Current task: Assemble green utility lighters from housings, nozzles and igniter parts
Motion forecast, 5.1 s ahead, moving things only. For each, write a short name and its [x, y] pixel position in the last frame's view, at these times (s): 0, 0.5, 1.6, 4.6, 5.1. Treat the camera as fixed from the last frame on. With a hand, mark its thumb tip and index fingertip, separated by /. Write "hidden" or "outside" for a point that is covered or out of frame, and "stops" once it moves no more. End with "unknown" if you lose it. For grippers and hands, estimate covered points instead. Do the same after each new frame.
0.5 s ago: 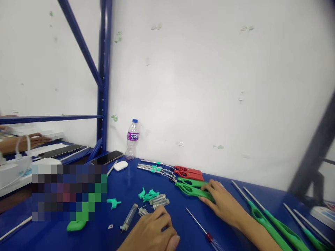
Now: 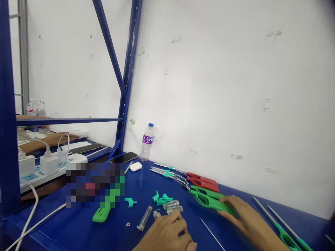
green lighter housing half (base): [212, 203] [203, 207] [211, 220] hidden outside
green lighter housing half (cover): [213, 201] [204, 205] [211, 192] [218, 213] [218, 213]
metal nozzle with igniter wires: [166, 175] [166, 175] [166, 175] [169, 238] outside
left hand: [194, 238]/[186, 247] [176, 221]/[186, 231] [179, 206]/[184, 202] [164, 232]/[175, 238] [164, 241]/outside
right hand: [219, 209]/[218, 203] [213, 218]/[209, 214] [224, 200]/[215, 199] unknown

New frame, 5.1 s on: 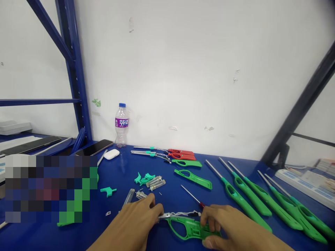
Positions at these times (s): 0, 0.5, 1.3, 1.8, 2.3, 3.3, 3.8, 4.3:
green lighter housing half (base): [192, 228] [190, 231] [188, 236] [186, 235] [183, 233] [185, 240] [184, 242] [184, 245]
metal nozzle with igniter wires: [161, 217] [160, 218] [161, 230] [160, 230] [160, 229] [163, 229] [162, 229] [162, 232]
left hand: [148, 215]/[159, 219] [146, 214]/[158, 222] [145, 229]/[157, 244] unknown
right hand: [211, 244]/[202, 233] [214, 237]/[204, 229] [208, 226]/[199, 227] unknown

